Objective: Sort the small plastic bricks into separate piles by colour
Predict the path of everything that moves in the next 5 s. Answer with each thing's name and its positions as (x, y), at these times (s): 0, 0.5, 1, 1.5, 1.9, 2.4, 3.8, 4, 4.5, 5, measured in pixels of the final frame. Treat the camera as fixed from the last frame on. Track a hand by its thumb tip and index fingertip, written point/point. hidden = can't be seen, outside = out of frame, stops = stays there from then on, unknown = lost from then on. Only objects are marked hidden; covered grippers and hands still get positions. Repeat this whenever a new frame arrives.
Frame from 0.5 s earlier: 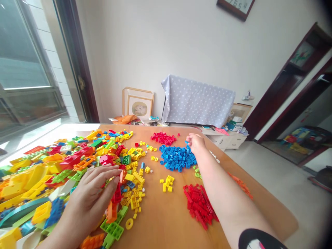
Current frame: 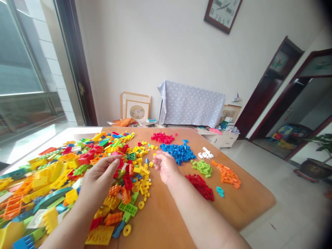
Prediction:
left hand: (121, 161)/(121, 159) (101, 157)/(104, 155) (97, 156)/(100, 154) (98, 156)/(101, 155) (98, 156)/(101, 156) (97, 157)/(101, 156) (66, 159)/(70, 156) (76, 157)/(78, 156) (97, 160)/(98, 161) (106, 165)/(107, 165)
right hand: (157, 156)/(159, 153) (152, 164)/(153, 161) (132, 180)/(135, 179) (140, 173)/(142, 178) (141, 171)/(143, 171) (149, 169)/(149, 166) (115, 193)/(117, 189) (132, 180)/(132, 178) (118, 194)/(121, 182) (132, 179)/(134, 168)

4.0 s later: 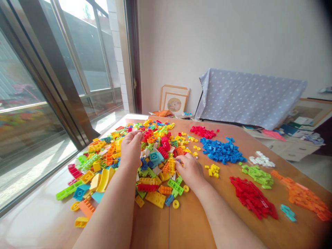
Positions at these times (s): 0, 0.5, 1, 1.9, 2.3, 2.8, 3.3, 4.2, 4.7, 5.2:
left hand: (143, 133)/(143, 132) (155, 138)/(154, 139) (160, 143)/(159, 144) (162, 148)/(163, 148) (160, 142)/(162, 141) unknown
right hand: (177, 162)/(176, 161) (168, 170)/(170, 161) (176, 161)/(177, 152) (191, 157)/(188, 146) (183, 161)/(183, 152) (175, 161)/(173, 152) (148, 166)/(147, 151) (149, 147)/(146, 145) (156, 134)/(155, 133) (159, 127)/(157, 126)

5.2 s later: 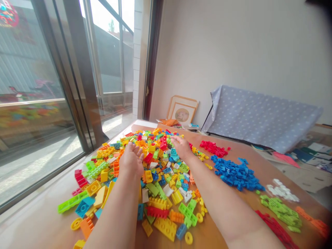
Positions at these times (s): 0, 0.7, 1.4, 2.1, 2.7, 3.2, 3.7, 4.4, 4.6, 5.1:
small orange brick: hidden hidden hidden hidden hidden hidden hidden (196, 172) (197, 171) (213, 174)
left hand: (132, 143)/(137, 144) (131, 142)/(136, 144) (135, 142)/(138, 144) (136, 142)/(139, 143) (140, 141)/(141, 143) (142, 141)/(143, 142) (158, 142)/(158, 141) (199, 173)/(195, 167) (201, 173)/(194, 167) (219, 185)/(207, 170)
right hand: (172, 140)/(170, 137) (168, 162)/(163, 161) (164, 166)/(166, 165) (163, 167)/(167, 167) (163, 171)/(163, 170) (159, 172)/(161, 171) (174, 159)/(175, 159) (200, 175)/(197, 168) (202, 175)/(199, 169) (214, 181)/(214, 177)

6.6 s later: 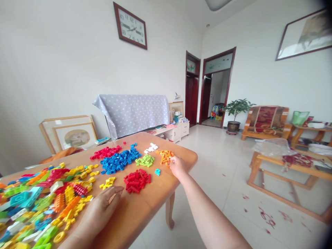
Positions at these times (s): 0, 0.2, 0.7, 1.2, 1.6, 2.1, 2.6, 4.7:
left hand: (121, 194)/(124, 191) (117, 195)/(119, 191) (114, 195)/(116, 191) (112, 193)/(114, 191) (111, 197)/(117, 195) (54, 209)/(63, 205) (27, 231)/(40, 227) unknown
right hand: (172, 164)/(170, 161) (175, 166)/(173, 164) (171, 165)/(168, 166) (170, 166)/(167, 168) (150, 177)/(148, 174) (97, 189)/(96, 186) (80, 193)/(79, 195) (67, 196)/(67, 202)

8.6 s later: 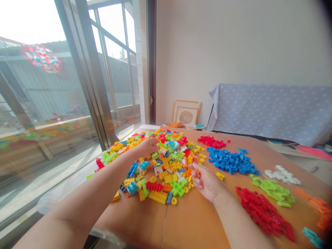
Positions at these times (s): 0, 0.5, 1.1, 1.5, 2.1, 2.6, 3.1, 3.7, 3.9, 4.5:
few small orange bricks: (196, 174) (195, 174) (197, 172) (199, 171) (242, 172) (311, 237) outside outside outside hidden
right hand: (193, 165)/(192, 167) (192, 165)/(190, 167) (195, 162)/(192, 166) (197, 161)/(194, 165) (253, 166)/(243, 162) outside/(319, 221) outside outside outside outside

